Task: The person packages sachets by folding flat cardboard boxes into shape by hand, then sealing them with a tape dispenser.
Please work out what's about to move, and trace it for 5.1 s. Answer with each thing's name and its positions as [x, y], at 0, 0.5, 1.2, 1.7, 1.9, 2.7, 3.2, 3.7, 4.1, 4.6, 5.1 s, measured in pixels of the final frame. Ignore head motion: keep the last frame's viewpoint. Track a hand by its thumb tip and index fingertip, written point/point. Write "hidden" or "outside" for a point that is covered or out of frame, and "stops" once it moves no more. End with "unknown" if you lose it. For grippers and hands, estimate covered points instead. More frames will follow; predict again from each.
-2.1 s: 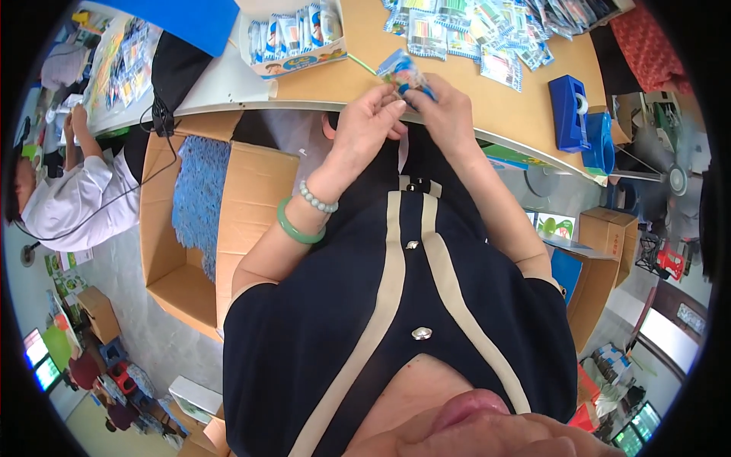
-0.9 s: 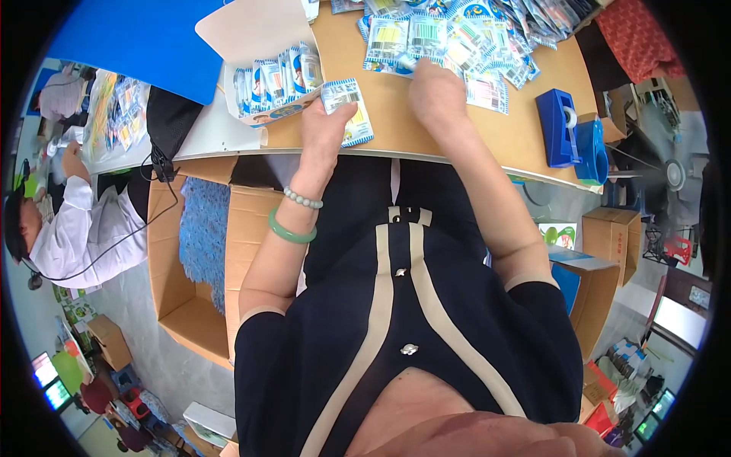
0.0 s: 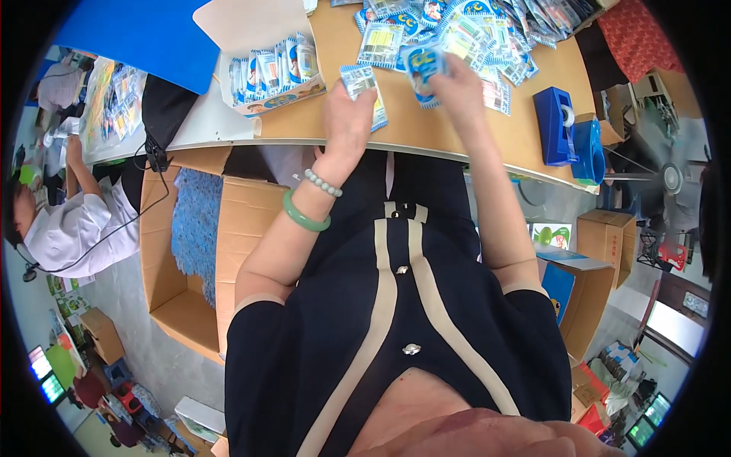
stack of blue sachets: [364, 96] [365, 106] [364, 107] [362, 100] [361, 83] [370, 103] [369, 102] [376, 98] [374, 102] [375, 107] [380, 81]
blue sachet: [493, 91] [493, 91] [457, 46] [440, 61] hidden hidden hidden hidden hidden hidden hidden
blue sachet: [380, 45] [380, 45] [380, 45] [380, 45] [380, 45] [390, 50] [399, 96] hidden hidden hidden hidden
blue sachet: hidden hidden hidden hidden [474, 118] [474, 118] [474, 118] [474, 118] [464, 115] [478, 92] [401, 83]
left hand: [370, 88]/[370, 89] [367, 91]/[350, 93] [362, 94]/[350, 93] [359, 87]/[347, 87] [366, 83]/[350, 84] [366, 92]/[339, 93] [369, 88]/[342, 88] [383, 85]/[361, 85] [380, 99]/[347, 87] [381, 105]/[352, 89] [393, 85]/[362, 80]
right hand: [431, 76]/[428, 65] [403, 122]/[400, 104] [458, 54]/[460, 49] [447, 72]/[445, 60] [366, 108]/[367, 89] [409, 52]/[407, 45] [407, 96]/[414, 83] [384, 122]/[390, 96] [476, 116]/[477, 91] [483, 96]/[488, 84] [399, 91]/[408, 77]

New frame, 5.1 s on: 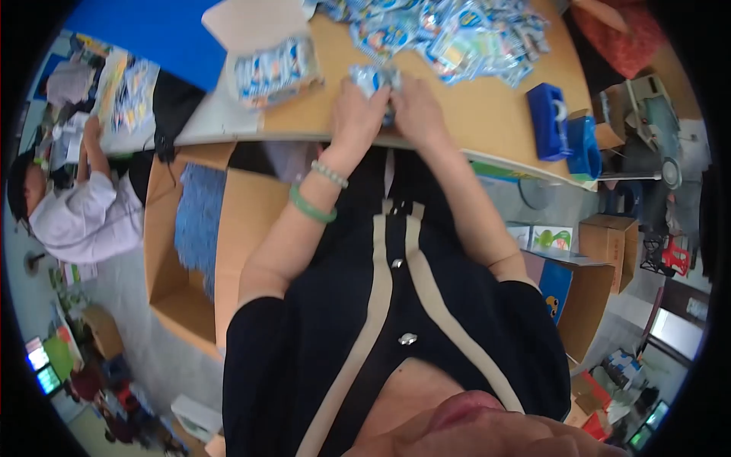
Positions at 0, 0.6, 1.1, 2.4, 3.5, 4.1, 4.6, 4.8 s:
stack of blue sachets: [375, 87] [377, 103] [383, 99] [380, 95] [387, 99] [392, 98] [390, 96] [388, 87]
blue sachet: hidden [451, 62] [470, 61] [403, 103] hidden hidden hidden hidden
blue sachet: hidden hidden hidden [490, 76] [464, 70] [429, 65] [434, 77] [410, 83]
left hand: [386, 90]/[359, 86] [387, 102]/[346, 93] [391, 102]/[350, 90] [388, 100]/[349, 92] [394, 105]/[359, 84] [399, 102]/[363, 83] [399, 100]/[361, 87] [406, 99]/[365, 86]
right hand: [392, 95]/[401, 83] [410, 105]/[408, 91] [469, 76]/[478, 70] [394, 113]/[402, 95] [473, 79]/[485, 75] [427, 70]/[451, 62] [427, 83]/[443, 76] [406, 98]/[417, 84]

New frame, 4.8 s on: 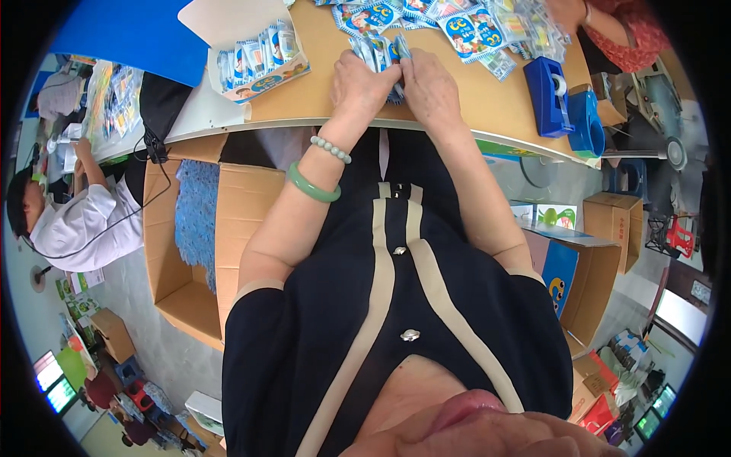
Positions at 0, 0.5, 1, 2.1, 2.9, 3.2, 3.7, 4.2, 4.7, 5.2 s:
stack of blue sachets: [379, 59] [348, 42] [257, 44] [260, 36] [255, 53] stops
left hand: [400, 71]/[356, 61] [366, 47]/[327, 51] [267, 39]/[244, 51] [296, 52]/[291, 34] [229, 54]/[223, 36] [230, 48]/[217, 31] [411, 14]/outside [423, 27]/outside [414, 24]/outside [420, 25]/outside
right hand: [399, 70]/[411, 55] [369, 82]/[374, 41] [280, 60]/[280, 44] [308, 45]/[316, 40] [450, 46]/[466, 28] outside unknown

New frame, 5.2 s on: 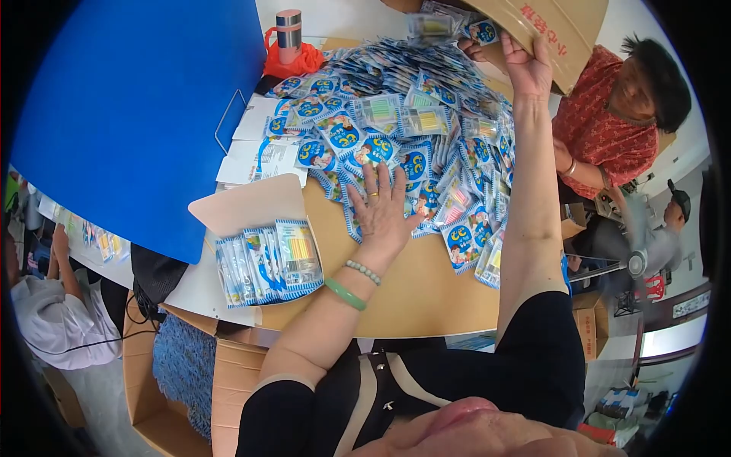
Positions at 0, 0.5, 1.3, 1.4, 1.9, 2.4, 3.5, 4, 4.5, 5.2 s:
large brown cardboard carton: [537, 32] [506, 28] hidden hidden hidden [616, 311] stops
left hand: [420, 218]/[399, 171] [418, 218]/[397, 173] [375, 322]/[371, 303] [363, 322]/[359, 307] [384, 317]/[383, 300] [364, 313]/[361, 297] [363, 313]/[363, 296] [381, 307]/[380, 292] [376, 297]/[371, 290] [377, 297]/[373, 289]
right hand: [545, 39]/[535, 24] [529, 33]/[518, 25] [472, 232]/[501, 216] [449, 234]/[477, 211] [467, 280]/[488, 251] [459, 282]/[482, 261] [523, 315]/[531, 314] [528, 329]/[531, 327] [522, 307]/[529, 307] [477, 324]/[479, 323]

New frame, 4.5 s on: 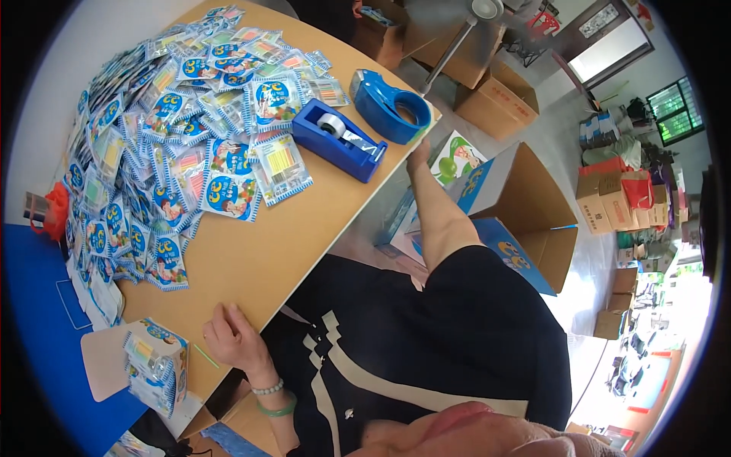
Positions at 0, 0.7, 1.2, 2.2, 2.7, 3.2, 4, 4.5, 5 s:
right hand: [410, 136]/[417, 128] [381, 190]/[384, 186] [376, 187]/[384, 176] [402, 160]/[416, 151] [398, 157]/[415, 148] [400, 149]/[416, 140] [402, 149]/[416, 136] [397, 158]/[410, 148] [387, 170]/[396, 160]

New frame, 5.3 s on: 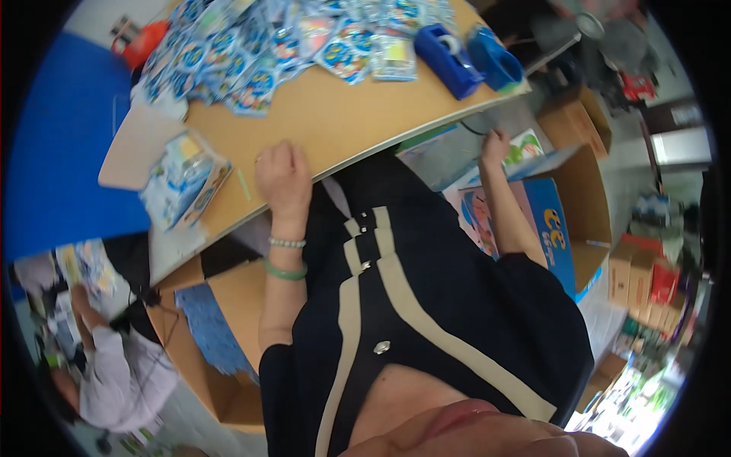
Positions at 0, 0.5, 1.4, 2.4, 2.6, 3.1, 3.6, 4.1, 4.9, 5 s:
blue and white sachet display box: [177, 175] [177, 175] [224, 151] [228, 150] [222, 155] [221, 158] [238, 148] [225, 148] [234, 152] [235, 155]
stack of blue sachets: [180, 179] [180, 179] [227, 157] [231, 155] [222, 164] [221, 164] [237, 148] [228, 151] hidden hidden
left hand: [294, 148]/[289, 152] [220, 183]/[210, 183] [185, 163]/[194, 146] [194, 154]/[199, 146] [182, 175]/[196, 154] [187, 178]/[196, 155] [208, 157]/[197, 149] [203, 145]/[193, 130] [222, 172]/[227, 147] [221, 177]/[226, 149]
right hand: [486, 129]/[484, 129] [354, 135]/[349, 126] [253, 94]/[250, 92] [254, 106]/[243, 87] [238, 135]/[209, 129] [234, 178]/[216, 178] [245, 111]/[233, 86] [236, 119]/[228, 95] [259, 124]/[234, 119] [265, 123]/[235, 120]

